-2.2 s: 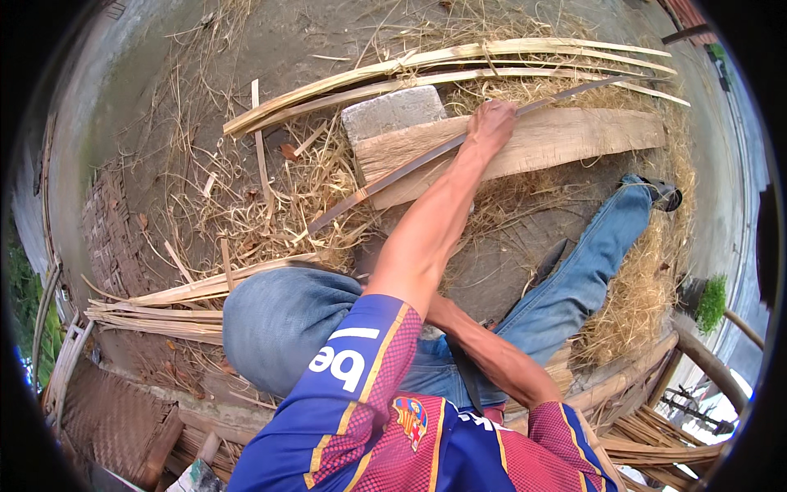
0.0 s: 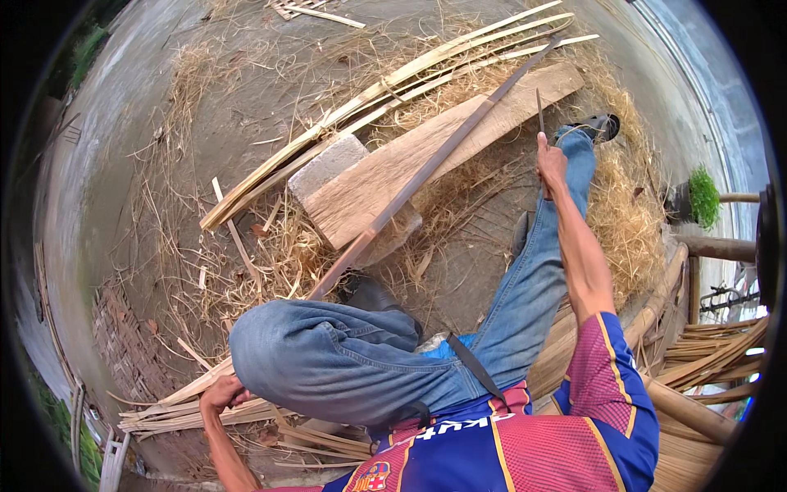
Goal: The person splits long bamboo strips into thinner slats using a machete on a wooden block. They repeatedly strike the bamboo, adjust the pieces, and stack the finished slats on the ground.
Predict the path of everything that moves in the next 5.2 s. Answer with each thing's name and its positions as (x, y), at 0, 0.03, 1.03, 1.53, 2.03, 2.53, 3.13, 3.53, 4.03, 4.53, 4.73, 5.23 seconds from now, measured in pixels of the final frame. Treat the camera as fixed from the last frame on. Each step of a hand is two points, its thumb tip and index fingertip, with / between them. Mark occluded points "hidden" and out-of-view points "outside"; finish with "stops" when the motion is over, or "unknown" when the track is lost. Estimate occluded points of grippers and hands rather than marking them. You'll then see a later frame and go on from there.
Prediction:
machete with wooden handle: (541, 129) (537, 132) (463, 136) (417, 171) (468, 134) (409, 218) (536, 124) (352, 248) (387, 197) (434, 160) (429, 157) (407, 212)
long bamboo strip with dark skin: (393, 207) (388, 207) (369, 198) (389, 178) (387, 210) (382, 207) (383, 208) (350, 209) (361, 209) (379, 226) (376, 231) (360, 235)
left hand: (249, 375)/(247, 387) (249, 369)/(248, 381) (253, 361)/(253, 361) (302, 284)/(296, 289) (281, 339)/(278, 346) (324, 288)/(322, 297) (265, 358)/(267, 365) (265, 341)/(267, 348) (275, 340)/(279, 347) (309, 310)/(317, 321) (356, 251)/(361, 274) (265, 338)/(269, 351)
right hand: (520, 136)/(524, 165) (517, 135)/(521, 166) (460, 160)/(481, 185) (428, 185)/(446, 204) (479, 145)/(492, 174) (422, 245)/(444, 247) (518, 138)/(526, 163) (376, 266)/(397, 272) (403, 220)/(432, 235) (442, 178)/(459, 199) (432, 180)/(443, 211) (440, 204)/(459, 221)

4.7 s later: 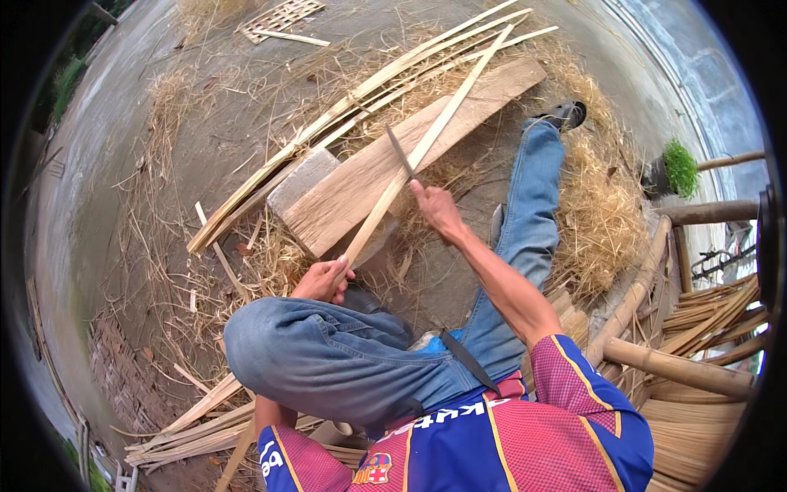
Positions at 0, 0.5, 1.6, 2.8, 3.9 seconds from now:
machete with wooden handle: (406, 165) (389, 221) (426, 170) (422, 165) (398, 200)
long bamboo strip with dark skin: (360, 240) (345, 247) (344, 238) (337, 244) (352, 230)
left hand: (342, 261)/(348, 283) (260, 352)/(265, 365) (261, 345)/(262, 351) (316, 275)/(314, 281) (277, 350)/(275, 341)
right hand: (411, 188)/(424, 216) (420, 210)/(440, 225) (426, 200)/(440, 217) (433, 180)/(454, 197) (419, 196)/(439, 205)

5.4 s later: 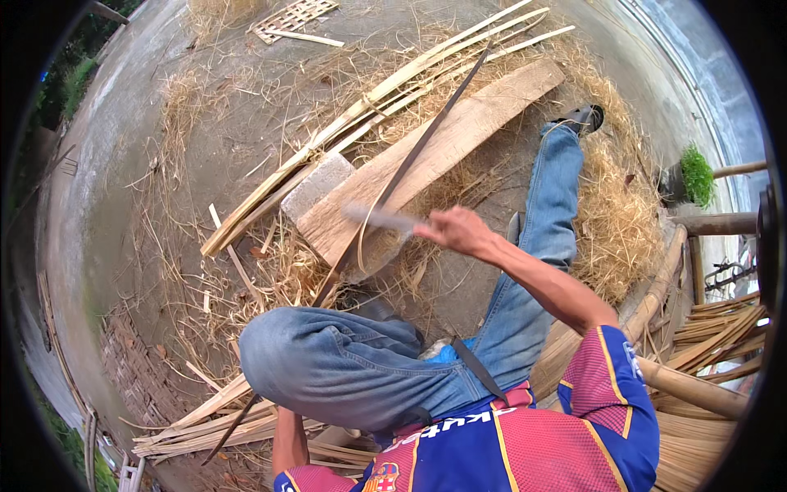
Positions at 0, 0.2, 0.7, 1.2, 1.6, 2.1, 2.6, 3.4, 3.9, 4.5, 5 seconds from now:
machete with wooden handle: (397, 223) (455, 144) (442, 159) (387, 247) (424, 191) (452, 156) (388, 230) (507, 145) (438, 169) (502, 143) (449, 177)
long bamboo strip with dark skin: (350, 248) (344, 267) (332, 283) (335, 291) (337, 287) (338, 293) (318, 285) (338, 270) (333, 290) (338, 295) (335, 299)
left hand: (307, 359)/(298, 350) (290, 381)/(278, 370) (275, 363)/(261, 348) (335, 324)/(332, 301) (313, 339)/(308, 319) (311, 337)/(307, 319) (310, 306)/(308, 294) (322, 292)/(332, 307) (323, 295)/(331, 317) (294, 339)/(300, 353) (283, 339)/(294, 352)
right hand: (427, 219)/(446, 223) (451, 168)/(468, 187) (458, 176)/(479, 196) (415, 253)/(436, 257) (455, 178)/(478, 194) (467, 167)/(483, 188) (408, 245)/(430, 253) (502, 158)/(488, 182) (439, 201)/(459, 218) (491, 167)/(500, 193) (460, 200)/(474, 217)

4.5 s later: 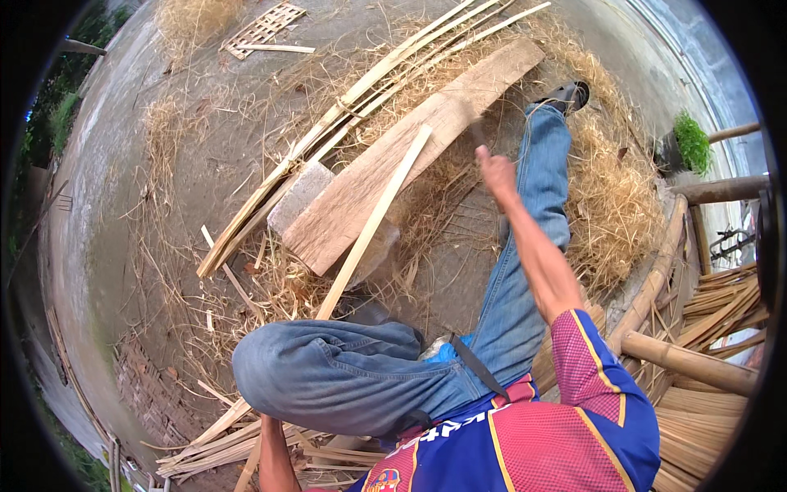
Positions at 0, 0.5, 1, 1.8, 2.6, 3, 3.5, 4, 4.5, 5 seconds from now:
machete with wooden handle: (477, 133) (426, 175) (424, 168) (469, 162) (455, 166) (451, 170) (467, 211) (452, 225) (452, 224) (447, 229)
long bamboo strip with dark skin: (327, 306) (325, 310) (317, 320) (290, 400) (278, 390) (303, 406) hidden hidden hidden hidden
left hand: (289, 354)/(297, 367) (280, 355)/(292, 366) (271, 367)/(287, 377) (267, 392)/(271, 399) (278, 386)/(273, 384) (288, 408)/(288, 406) (233, 326)/(222, 325) (269, 225)/(273, 223) (285, 330)/(288, 331) (298, 349)/(299, 348)
right hand: (468, 158)/(482, 184) (439, 196)/(457, 211) (441, 182)/(464, 196) (480, 179)/(500, 194) (463, 184)/(486, 203) (464, 190)/(482, 205) (447, 224)/(456, 237) (442, 245)/(454, 251) (441, 249)/(454, 251) (439, 255)/(453, 252)

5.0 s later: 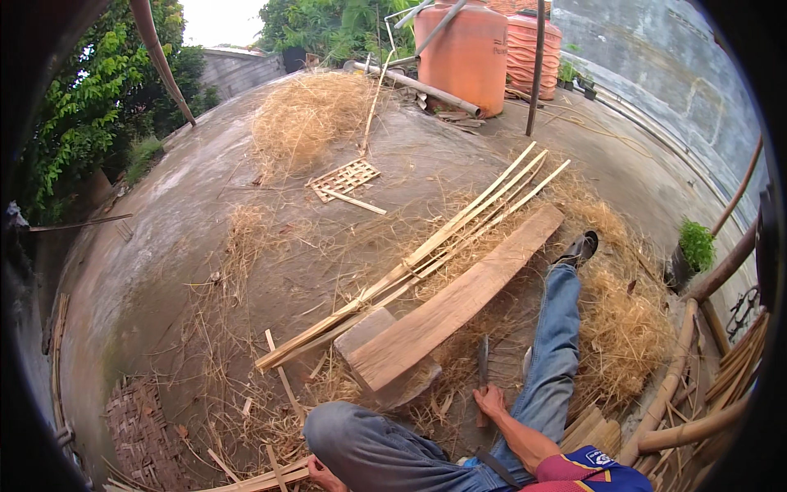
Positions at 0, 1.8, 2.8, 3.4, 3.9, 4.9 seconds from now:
bundle of pale bamboo slats: (264, 480) (264, 476) (249, 469) (267, 490) (277, 466) (274, 466)
single pale bamboo slat: hidden hidden hidden (248, 441) (274, 440) (244, 415)
left hand: (329, 451)/(329, 452) (298, 485)/(300, 487) (284, 472)/(284, 464) (283, 479)/(291, 472) (282, 462)/(291, 452) (294, 446)/(309, 438)
right hand: (473, 392)/(485, 391) (333, 466)/(340, 464) (320, 456)/(328, 450) (303, 414)/(303, 409) (329, 412)/(336, 407) (319, 423)/(309, 406)

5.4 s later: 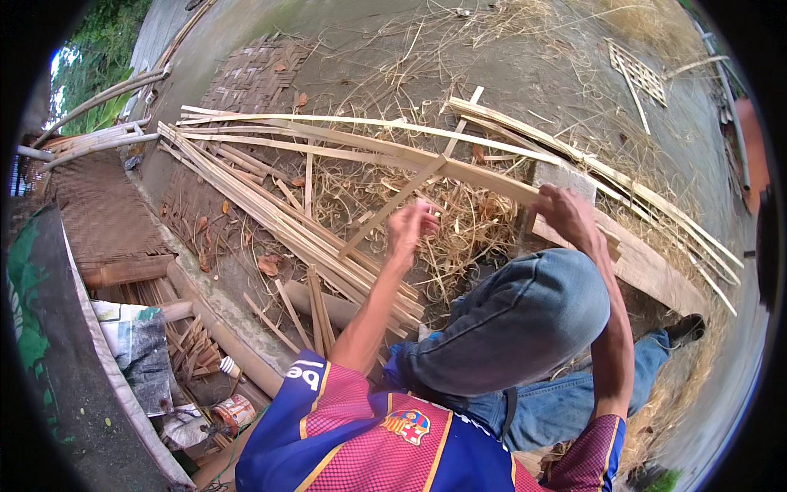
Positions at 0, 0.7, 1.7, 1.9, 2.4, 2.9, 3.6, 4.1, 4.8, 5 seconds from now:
bundle of pale bamboo slats: (424, 164) (471, 190) (510, 219) (539, 216) (608, 277) (643, 250) (659, 252) (652, 255) stops
single pale bamboo slat: (363, 156) (390, 146) stops
thin bamboo tying strand: hidden hidden hidden (556, 339) (580, 305) (644, 325) (618, 262) (632, 273) (602, 285) (617, 283)
left hand: (429, 200)/(430, 199) (292, 141)/(320, 130) (408, 224)/(413, 232) (443, 231)/(446, 239) (524, 168)/(520, 173) (623, 265)/(607, 253) (656, 267)/(640, 262) (652, 273)/(639, 255) (640, 271)/(628, 251) (643, 272)/(634, 246)
right hand: (538, 204)/(548, 201) (638, 275)/(661, 269) (670, 397)/(669, 393) (606, 294)/(594, 283) (629, 270)/(611, 263) (645, 329)/(643, 322) (626, 269)/(615, 255) (630, 279)/(620, 267) (597, 294)/(577, 281) (615, 295)/(598, 290)

